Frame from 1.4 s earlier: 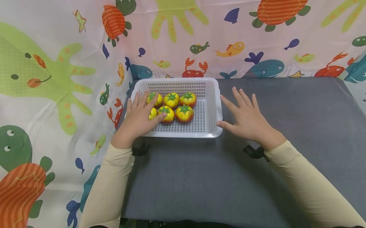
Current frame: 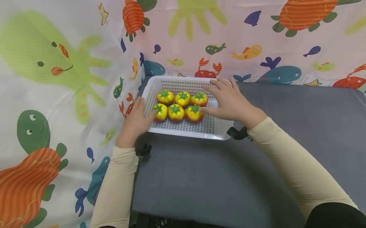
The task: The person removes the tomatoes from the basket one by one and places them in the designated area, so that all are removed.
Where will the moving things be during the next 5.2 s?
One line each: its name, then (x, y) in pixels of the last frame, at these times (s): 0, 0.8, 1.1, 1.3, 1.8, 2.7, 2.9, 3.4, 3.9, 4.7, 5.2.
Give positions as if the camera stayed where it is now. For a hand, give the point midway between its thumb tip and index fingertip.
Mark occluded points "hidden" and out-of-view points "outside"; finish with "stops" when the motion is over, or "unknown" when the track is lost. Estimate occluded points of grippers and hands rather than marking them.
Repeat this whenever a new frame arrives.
yellow-red toy tomato: (194, 113) (193, 113) (193, 113) (193, 113) (193, 114) (199, 104) (203, 102) (218, 94) (232, 89) (246, 93) (247, 98)
right hand: (202, 99) (192, 107) (191, 110) (192, 112) (193, 115) (200, 108) (204, 105) (218, 97) (233, 92) (246, 93) (248, 99)

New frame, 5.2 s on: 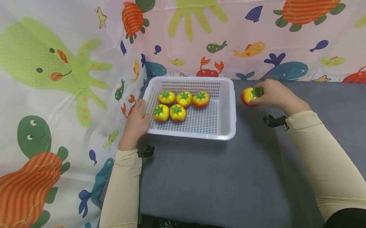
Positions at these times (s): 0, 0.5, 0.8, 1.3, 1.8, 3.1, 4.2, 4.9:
right hand: (251, 98) (251, 101) (251, 101) (251, 102) (251, 103) (248, 90) (222, 86) (207, 89)

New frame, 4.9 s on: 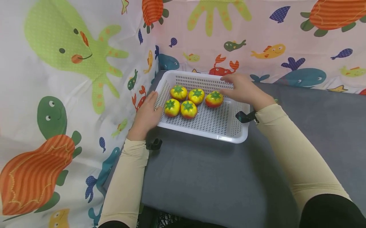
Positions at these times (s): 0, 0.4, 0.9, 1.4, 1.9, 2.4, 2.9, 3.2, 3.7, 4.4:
right hand: (221, 87) (215, 87) (212, 91) (212, 96) (213, 98) (213, 99) (212, 98) (212, 97) stops

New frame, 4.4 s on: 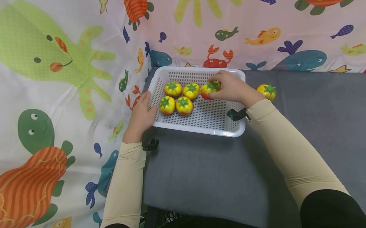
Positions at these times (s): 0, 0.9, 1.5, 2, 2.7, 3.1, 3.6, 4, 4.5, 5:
yellow-red toy tomato: (210, 91) (232, 82) (247, 79) (260, 80) (277, 82) (284, 85) (289, 88) (291, 90) (290, 94) (288, 96)
right hand: (210, 90) (230, 81) (246, 77) (258, 78) (276, 80) (283, 82) (287, 85) (290, 87) (288, 90) (286, 93)

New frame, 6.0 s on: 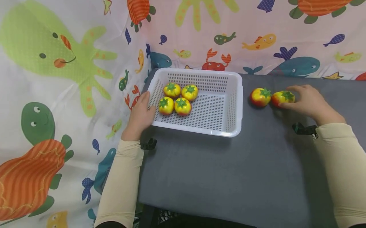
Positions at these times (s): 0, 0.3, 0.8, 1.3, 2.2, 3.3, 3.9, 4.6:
right hand: (283, 96) (283, 94) (278, 89) (264, 86) (236, 81) (201, 89) (187, 98) (183, 108)

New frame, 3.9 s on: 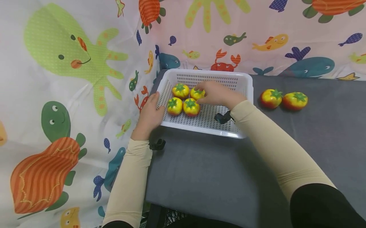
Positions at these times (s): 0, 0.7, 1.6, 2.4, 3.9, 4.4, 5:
yellow-red toy tomato: (192, 108) (191, 109) (192, 110) (196, 108) (222, 91) (238, 87) (257, 89)
right hand: (196, 98) (192, 109) (193, 110) (196, 107) (224, 91) (238, 86) (258, 87)

